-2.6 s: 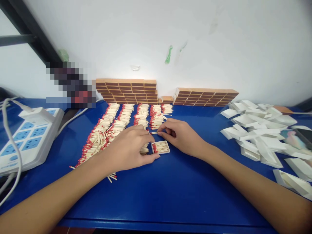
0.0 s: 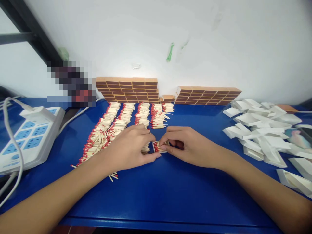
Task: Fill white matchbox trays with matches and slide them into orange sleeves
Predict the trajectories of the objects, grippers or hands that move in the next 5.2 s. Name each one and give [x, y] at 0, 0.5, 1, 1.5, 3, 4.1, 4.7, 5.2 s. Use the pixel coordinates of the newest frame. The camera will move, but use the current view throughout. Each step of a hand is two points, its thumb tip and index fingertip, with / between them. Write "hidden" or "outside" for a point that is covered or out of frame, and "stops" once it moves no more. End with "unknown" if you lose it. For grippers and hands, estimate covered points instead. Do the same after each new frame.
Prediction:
right hand: [164, 147]/[161, 150] [165, 148]/[166, 152] [163, 145]/[166, 149] [164, 143]/[164, 145] [164, 132]/[165, 133] [168, 131]/[171, 133] [164, 140]/[164, 142] [163, 137]/[164, 140]

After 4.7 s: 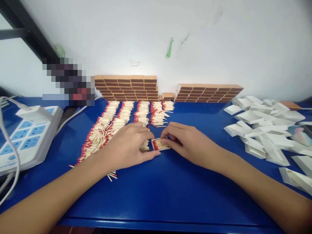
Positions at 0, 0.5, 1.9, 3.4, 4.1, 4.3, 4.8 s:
right hand: [164, 139]/[164, 141] [163, 136]/[164, 139] [163, 139]/[166, 141] [163, 129]/[164, 131] [164, 140]/[164, 141] [166, 131]/[164, 132] [165, 128]/[164, 126]

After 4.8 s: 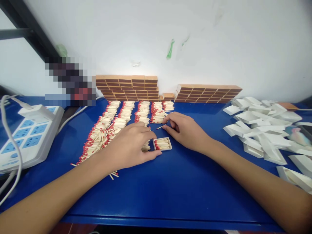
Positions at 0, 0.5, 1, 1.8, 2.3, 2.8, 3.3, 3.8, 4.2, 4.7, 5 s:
left hand: [160, 152]/[154, 144] [160, 151]/[154, 144] [160, 151]/[154, 144] [159, 148]/[150, 144] stops
right hand: [166, 127]/[165, 125] [166, 126]/[166, 128] [166, 127]/[166, 128] [165, 139]/[167, 141] [163, 143]/[165, 145] [163, 144]/[167, 146] [166, 142]/[162, 145] [165, 141]/[165, 143] [166, 140]/[164, 142] [164, 142]/[163, 143] [163, 145]/[163, 145]

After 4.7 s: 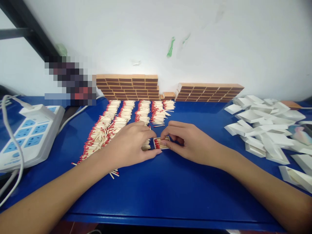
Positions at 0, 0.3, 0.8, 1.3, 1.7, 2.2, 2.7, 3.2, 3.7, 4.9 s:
white matchbox tray: [162, 143] [162, 143] [162, 144] [162, 144] [162, 144] [162, 143] [162, 143] [161, 140] [159, 132] [162, 131]
orange matchbox sleeve: [169, 94] [169, 94] [169, 94] [169, 94] [169, 94] [169, 94] [169, 94] [167, 93] [179, 112] [177, 128]
left hand: [160, 150]/[150, 146] [160, 150]/[150, 146] [160, 150]/[151, 146] [160, 151]/[150, 146] [160, 150]/[149, 147] [160, 150]/[150, 146] [160, 151]/[156, 142] [159, 148]/[154, 140] [157, 139]/[151, 132] [159, 138]/[159, 125]
right hand: [164, 142]/[163, 142] [162, 144]/[163, 145] [163, 144]/[164, 144] [163, 143]/[168, 146] [162, 145]/[168, 148] [164, 143]/[162, 143] [200, 93]/[201, 96] [172, 92]/[170, 95] [183, 114]/[182, 114] [182, 134]/[178, 123]

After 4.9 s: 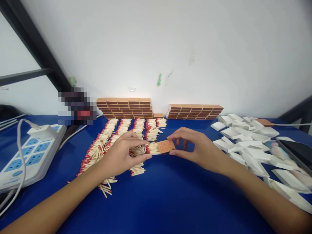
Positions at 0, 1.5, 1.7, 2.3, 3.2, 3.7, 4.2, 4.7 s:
white matchbox tray: [154, 149] [151, 168] [151, 166] hidden hidden hidden hidden hidden
orange matchbox sleeve: [166, 146] [158, 166] [157, 165] [176, 105] stops
white matchbox tray: [218, 126] [218, 126] [218, 126] [218, 126] [218, 126] [215, 127] [153, 156] [153, 163]
left hand: [151, 156]/[151, 143] [156, 167]/[168, 154] [155, 164]/[166, 152] [145, 146]/[145, 142] [142, 146]/[145, 145] [147, 148]/[149, 148] [154, 168]/[155, 146] [153, 171]/[152, 157]
right hand: [170, 152]/[167, 142] [159, 180]/[157, 158] [158, 179]/[157, 156] [179, 106]/[181, 104] [175, 126]/[177, 128] [213, 127]/[217, 130] [164, 160]/[159, 165] [155, 144]/[154, 145]

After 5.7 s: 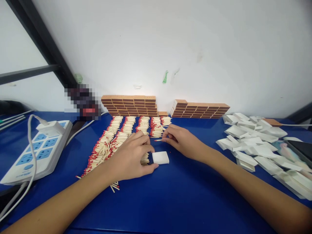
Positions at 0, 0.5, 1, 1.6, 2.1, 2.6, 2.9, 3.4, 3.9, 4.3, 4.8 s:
red-tipped match: hidden hidden [155, 138] [155, 139] [159, 148] hidden hidden hidden hidden hidden hidden
red-tipped match: hidden hidden hidden hidden hidden [156, 138] [157, 139] [160, 140] [162, 146] hidden hidden
left hand: [157, 165]/[154, 155] [157, 162]/[154, 154] [157, 163]/[153, 155] [165, 167]/[170, 148] unknown
right hand: [163, 139]/[165, 141] [161, 144]/[160, 146] [159, 140]/[159, 140] [159, 140]/[160, 142] [166, 146]/[167, 148] [162, 141]/[162, 142] [161, 138]/[163, 141] [165, 142]/[163, 141] [168, 144]/[168, 146] [165, 140]/[160, 140] [162, 140]/[162, 142]

